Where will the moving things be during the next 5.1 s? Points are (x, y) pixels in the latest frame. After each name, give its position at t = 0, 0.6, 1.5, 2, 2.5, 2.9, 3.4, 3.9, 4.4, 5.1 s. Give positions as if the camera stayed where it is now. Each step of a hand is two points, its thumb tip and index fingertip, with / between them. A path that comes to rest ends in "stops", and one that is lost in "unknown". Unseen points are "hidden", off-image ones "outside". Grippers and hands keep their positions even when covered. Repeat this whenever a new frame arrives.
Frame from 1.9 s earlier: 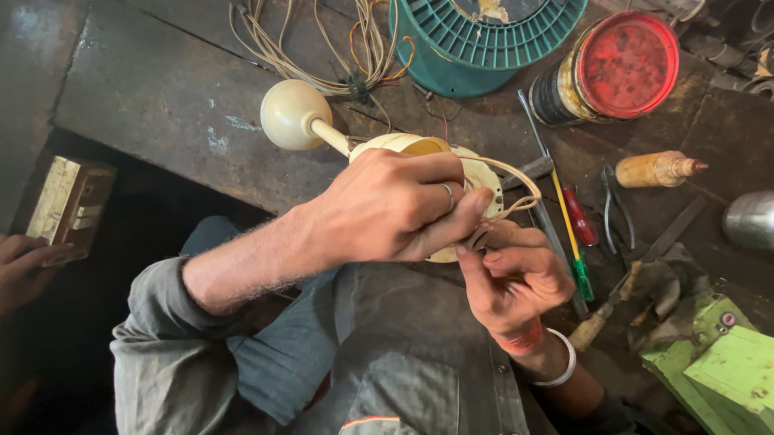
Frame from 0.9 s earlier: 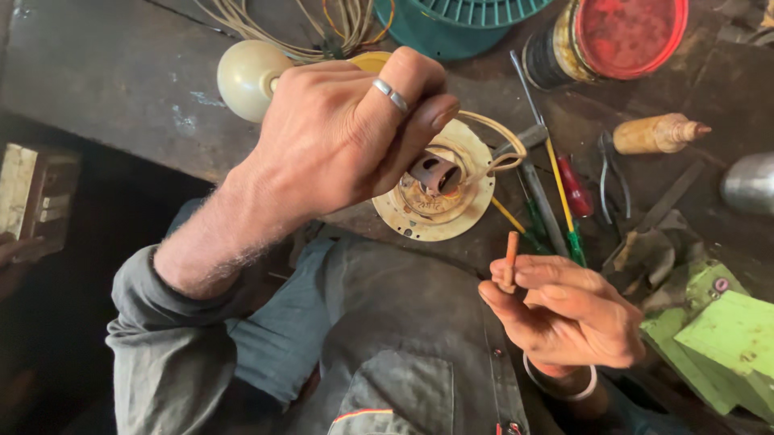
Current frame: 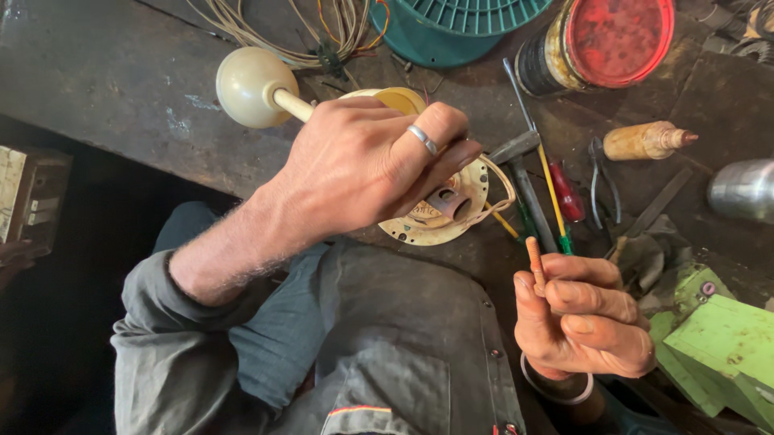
fan downrod with two cream canopies: (305, 114) (327, 112) (354, 123) (355, 138) (357, 142) (342, 139) stops
rusty bolt: (536, 265) (574, 266) (566, 276) (568, 276) (575, 266) (503, 210) (484, 208) (478, 195) (478, 184) (484, 171)
left hand: (470, 157)/(442, 134) (485, 156)/(461, 135) (517, 161)/(478, 149) (508, 200)/(479, 179) (497, 196)/(477, 181) (474, 185)/(471, 164) (464, 194)/(459, 179) (452, 184)/(452, 168) (456, 173)/(455, 163) (462, 177)/(465, 168)
right hand: (516, 283)/(575, 306) (553, 292)/(619, 291) (560, 287)/(622, 294) (561, 292)/(615, 312) (560, 287)/(617, 299) (497, 230)/(540, 225) (477, 216)/(511, 233) (478, 204)/(517, 193) (477, 186)/(482, 189) (491, 188)/(500, 170)

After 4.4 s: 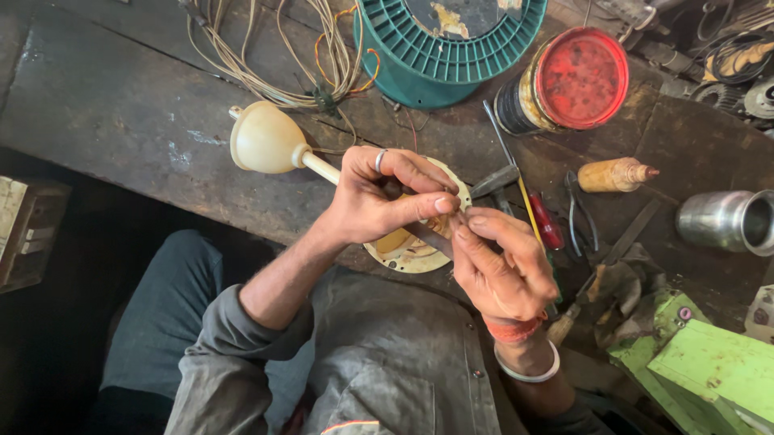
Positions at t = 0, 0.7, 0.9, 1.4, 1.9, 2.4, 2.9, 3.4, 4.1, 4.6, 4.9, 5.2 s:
fan downrod with two cream canopies: (334, 175) (337, 176) (339, 176) (325, 174) (324, 179) (329, 168) (331, 165) (332, 167) (316, 167) (312, 184) (298, 190) (318, 214)
rusty bolt: (461, 217) (466, 206) (472, 208) (473, 202) outside outside outside outside hidden hidden hidden hidden
left hand: (441, 207)/(440, 198) (446, 211)/(449, 203) (449, 210)/(448, 203) (439, 193)/(439, 184) (447, 171)/(446, 160) (445, 166)/(441, 158) (440, 162)/(439, 154) (442, 159)/(437, 155) (393, 120)/(410, 113) (432, 186)/(424, 186) (378, 246)/(378, 211) (402, 260)/(405, 206)
right hand: (460, 219)/(463, 222) (473, 220)/(480, 205) (476, 211)/(479, 203) (490, 206)/(484, 188) outside outside outside outside (413, 112)/(412, 93) outside outside outside

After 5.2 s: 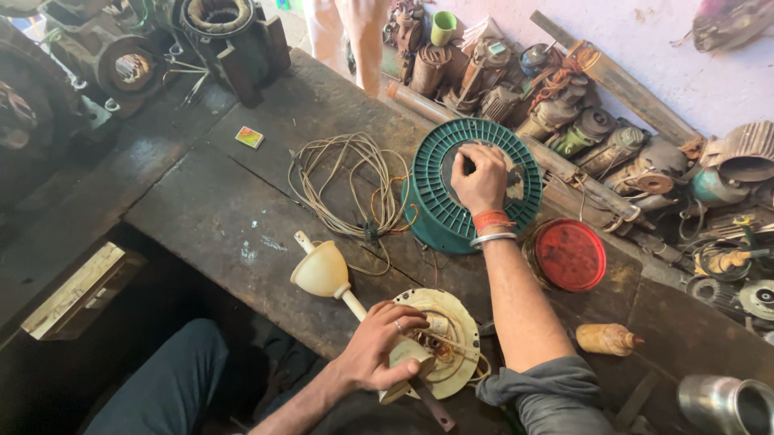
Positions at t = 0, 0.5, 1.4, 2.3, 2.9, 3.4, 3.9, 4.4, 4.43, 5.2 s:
fan downrod with two cream canopies: (360, 313) (343, 315) (302, 190) (312, 178) stops
left hand: (418, 368)/(425, 323) (385, 377)/(391, 324) (366, 194)/(341, 160) (192, 243)/(172, 275) (192, 251)/(193, 265) (211, 245)/(182, 249) (310, 102)/(348, 87) (318, 3)/(332, 10) outside/(332, 3) (306, 166)/(331, 172)
right hand: (460, 153)/(460, 150) (461, 154)/(462, 152) (463, 156)/(463, 149) (459, 152)/(467, 151) (457, 153)/(463, 155) (456, 151)/(464, 155) (461, 152)/(467, 154) (465, 153)/(469, 152) (465, 153)/(469, 152) (479, 149)/(476, 143)

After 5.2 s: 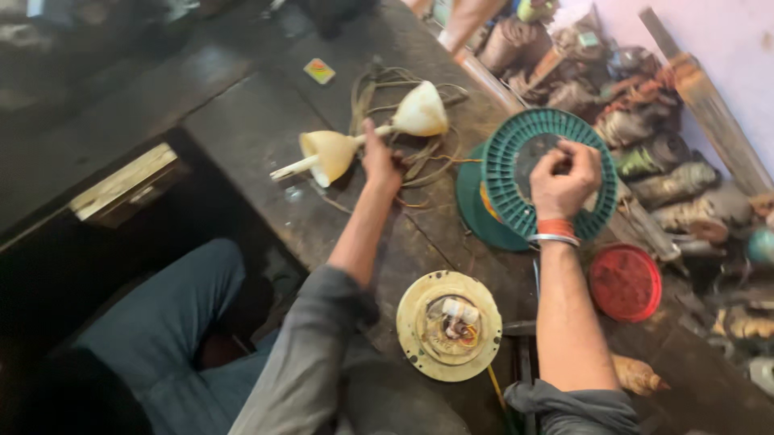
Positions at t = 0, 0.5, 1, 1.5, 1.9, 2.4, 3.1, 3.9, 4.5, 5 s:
fan downrod with two cream canopies: (373, 134) (353, 118) (459, 185) (522, 258) (566, 286) (566, 300) (578, 319) (621, 312) (575, 329) (578, 330)
beige power cord with plug: (402, 130) (402, 130) (397, 124) (398, 133) (405, 169) (465, 219) (490, 226) (503, 219) (492, 226) (493, 229)
left hand: (367, 123)/(388, 135) (373, 112)/(387, 134) (473, 176)/(465, 208) (516, 227)/(493, 232) (444, 327)/(440, 322) (458, 353)/(461, 325) (455, 349)/(463, 334) (454, 351)/(463, 332) (447, 346)/(463, 327) (453, 350)/(465, 331)
right hand: (561, 150)/(561, 143) (614, 276)/(605, 270) (492, 281)/(487, 278) (514, 262)/(503, 265) (566, 284)/(561, 286) (575, 296)/(568, 285) (609, 324)/(596, 304) (698, 314)/(630, 307) (661, 339)/(588, 303) (670, 344)/(600, 296)

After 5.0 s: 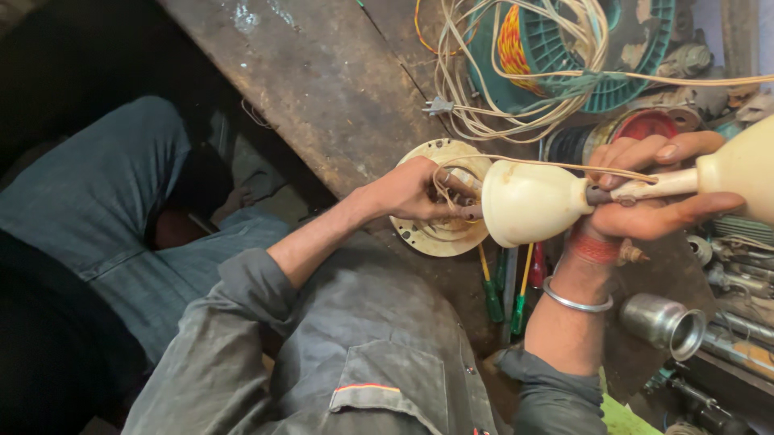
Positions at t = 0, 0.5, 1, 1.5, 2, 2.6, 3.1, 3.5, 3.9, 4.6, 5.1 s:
fan downrod with two cream canopies: (641, 188) (633, 193) (603, 216) (576, 221) (567, 228) (547, 232) (533, 214) (515, 212) (511, 85) (536, 107) (562, 110)
round cream fan motor: (443, 199) (443, 199) (443, 199) (443, 199) (443, 199) (443, 199) (443, 199) (442, 207) (449, 238) (446, 254) (446, 255)
beige power cord with plug: (522, 75) (513, 75) (460, 96) (435, 138) (438, 163) (430, 153) (429, 155) (432, 150) (414, 108) (442, 75) (442, 75)
left hand: (461, 217)/(475, 197) (456, 214)/(475, 198) (449, 215)/(462, 195) (458, 210)/(474, 169) (451, 206)/(468, 187) (445, 208)/(468, 191) (455, 214)/(478, 192) (455, 213)/(488, 195) (466, 210)/(472, 199) (457, 194)/(464, 197) (450, 212)/(481, 181)
right hand: (743, 204)/(663, 153) (627, 183)/(658, 159) (604, 207)/(614, 188) (559, 209)/(553, 198) (533, 265)/(548, 172) (469, 233)/(523, 187) (547, 232)/(547, 214) (460, 242)/(450, 245) (483, 264)/(479, 247) (505, 269)/(519, 261) (458, 211)/(467, 198)

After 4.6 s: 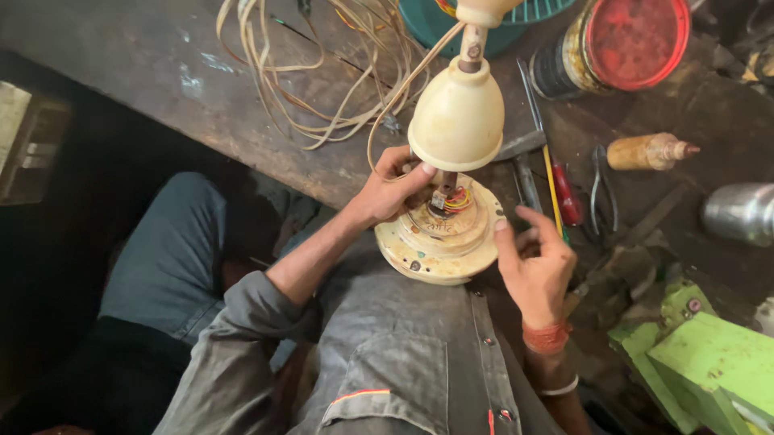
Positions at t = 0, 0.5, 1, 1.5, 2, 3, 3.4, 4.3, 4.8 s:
fan downrod with two cream canopies: (473, 46) (485, 43) (470, 46) (495, 51) (491, 55) (476, 57) (489, 56) (476, 53) (483, 53)
left hand: (428, 168)/(439, 167) (402, 195)/(444, 146) (443, 187)/(445, 178) (445, 176)/(460, 173) (447, 176)/(461, 177) (452, 185)/(459, 172) (465, 179)/(466, 156) (461, 177)/(460, 157) (458, 177)/(456, 157)
right hand: (503, 225)/(518, 211) (416, 190)/(420, 174) (488, 177)/(491, 165) (482, 189)/(478, 175) (464, 192)/(464, 172) (536, 216)/(525, 199) (510, 220)/(510, 209) (466, 193)/(470, 185) (466, 202)/(471, 190)

